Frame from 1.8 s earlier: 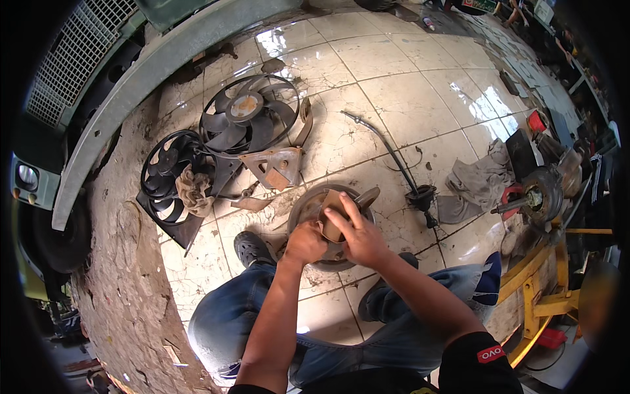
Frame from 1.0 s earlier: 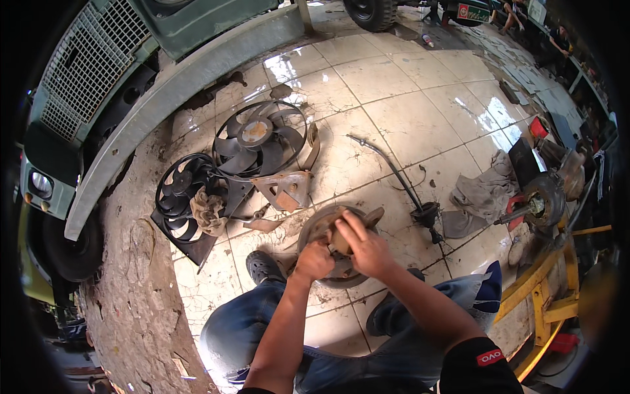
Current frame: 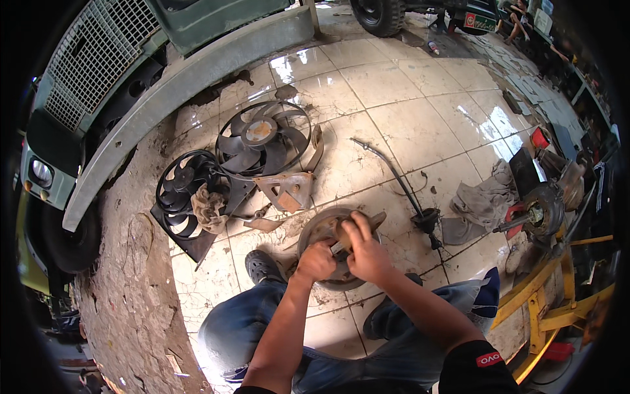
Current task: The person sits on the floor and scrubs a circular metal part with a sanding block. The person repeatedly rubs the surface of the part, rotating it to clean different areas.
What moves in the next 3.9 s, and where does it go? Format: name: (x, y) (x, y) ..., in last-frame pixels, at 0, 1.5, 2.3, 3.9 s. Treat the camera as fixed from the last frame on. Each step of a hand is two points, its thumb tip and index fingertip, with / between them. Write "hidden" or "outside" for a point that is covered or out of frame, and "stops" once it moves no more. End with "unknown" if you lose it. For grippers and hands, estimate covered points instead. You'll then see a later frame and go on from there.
brown sandpaper piece: (350, 230) (344, 233) (334, 238) (348, 230)
left hand: (334, 257)/(337, 246) (320, 270)/(321, 253) (317, 256)/(319, 248) (321, 254)/(323, 245)
right hand: (354, 254)/(345, 225) (347, 253)/(338, 225) (347, 263)/(335, 233) (365, 256)/(362, 217)

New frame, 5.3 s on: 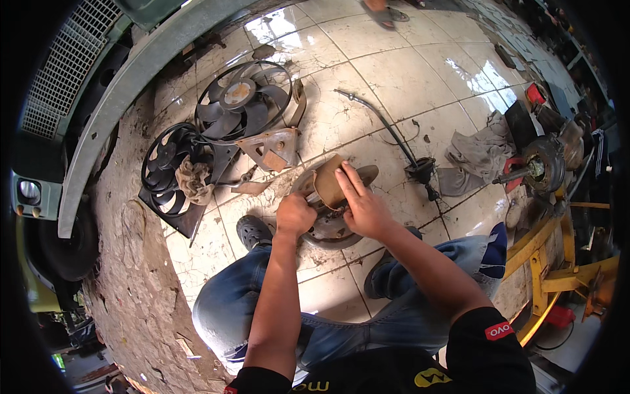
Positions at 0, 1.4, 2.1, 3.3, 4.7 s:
round metal backing plate: (335, 191) (331, 187) (330, 185) (311, 200) (335, 192)
brown sandpaper piece: (331, 181) (332, 174) (332, 172) (300, 195) (360, 165)
left hand: (307, 207)/(310, 193) (300, 207)/(303, 195) (296, 211)/(297, 200) (270, 228)/(275, 218) (314, 209)/(321, 191)
right hand: (353, 210)/(345, 166) (350, 206)/(355, 159) (344, 209)/(354, 165) (328, 222)/(321, 181) (357, 198)/(355, 157)

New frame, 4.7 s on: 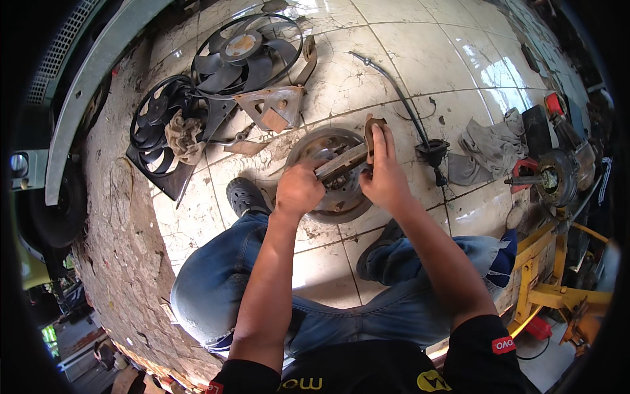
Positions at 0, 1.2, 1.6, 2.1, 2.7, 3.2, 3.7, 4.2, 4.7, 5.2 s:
round metal backing plate: (341, 164) (339, 163) (339, 162) (339, 162) (343, 161) (333, 160) (312, 170) stops
brown sandpaper piece: (373, 138) (360, 140) (352, 142) (346, 145) (389, 128) (383, 131) (349, 182) (322, 212) (328, 202) (327, 207)
left hand: (315, 181)/(324, 161) (316, 179)/(322, 164) (317, 180)/(323, 166) (322, 179)/(326, 165) (323, 177)/(330, 158) (310, 176)/(318, 156) (298, 178)/(296, 158) (307, 174)/(300, 151) (300, 158)/(296, 149) (301, 158)/(298, 150)
right hand: (365, 174)/(369, 129) (367, 174)/(362, 128) (366, 178)/(357, 132) (372, 170)/(355, 132) (386, 141)/(385, 133) (405, 136)/(390, 127) (358, 198)/(355, 190) (323, 234)/(322, 203) (332, 238)/(333, 195) (327, 242)/(333, 198)

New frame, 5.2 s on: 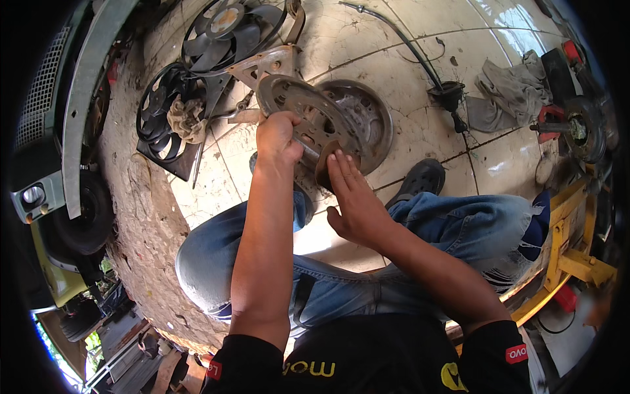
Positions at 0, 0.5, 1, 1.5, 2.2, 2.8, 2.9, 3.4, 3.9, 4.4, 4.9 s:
round metal backing plate: (311, 122) (308, 126) (309, 118) (311, 120) (310, 118) (311, 129) (316, 126) (323, 131) (315, 132) (318, 121) (317, 131)
brown sandpaper piece: (329, 164) (326, 145) (342, 147) (333, 161) (336, 156) (355, 146) (360, 146) (374, 145) (352, 148) (360, 146) (363, 131)
left hand: (295, 115)/(293, 107) (296, 117)/(300, 110) (298, 121)/(297, 112) (301, 119)/(291, 107) (306, 123)/(291, 98) (271, 102)/(294, 106) (261, 101)/(290, 111) (291, 111)/(299, 110) (309, 114)/(290, 107) (303, 98)/(296, 97) (309, 115)/(287, 125)
right hand: (334, 201)/(334, 153) (334, 159)/(325, 137) (334, 176)/(341, 135) (324, 196)/(336, 144) (327, 198)/(339, 144) (364, 160)/(351, 137) (368, 160)/(355, 135) (387, 160)/(366, 138) (361, 168)/(347, 127) (370, 155)/(350, 126) (376, 148)/(352, 117)

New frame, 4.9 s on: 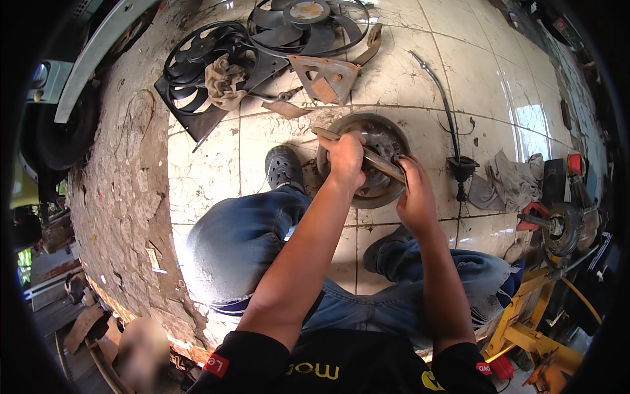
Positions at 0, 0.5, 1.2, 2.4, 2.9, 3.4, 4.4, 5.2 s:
brown sandpaper piece: (405, 172) (392, 167) (392, 167) (401, 199) (394, 186) (402, 165) (408, 156) (405, 162)
left hand: (362, 139)/(328, 136) (364, 131)/(330, 124) (364, 131)/(333, 120) (365, 132)/(343, 116) (361, 132)/(342, 117) (353, 125)/(323, 106) (378, 118)/(371, 131) (378, 125)/(372, 139)
right hand: (408, 191)/(402, 158) (386, 195)/(399, 152) (381, 191)/(398, 147) (389, 227)/(412, 179) (372, 211)/(397, 168) (399, 184)/(401, 155) (384, 177)/(414, 145) (381, 181)/(412, 151)

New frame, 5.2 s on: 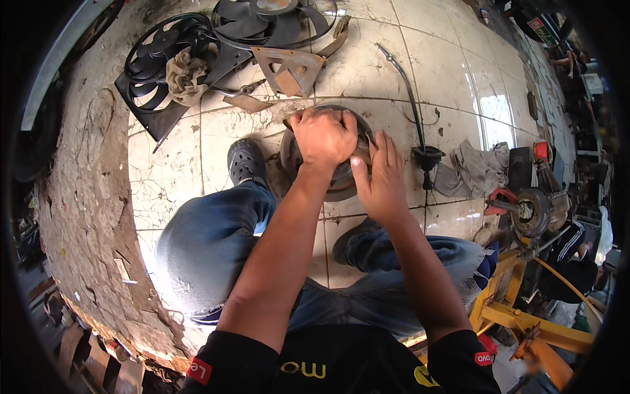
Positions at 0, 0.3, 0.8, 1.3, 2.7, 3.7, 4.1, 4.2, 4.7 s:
brown sandpaper piece: (374, 150) (383, 137) (380, 140) (378, 141) (372, 149) (378, 141) (382, 141) (384, 138) hidden
right hand: (350, 170)/(380, 138) (354, 159)/(385, 129) (357, 164)/(384, 132) (360, 164)/(383, 133) (343, 187)/(376, 141) (355, 175)/(382, 128) (356, 182)/(390, 133) (358, 181)/(391, 131) unknown

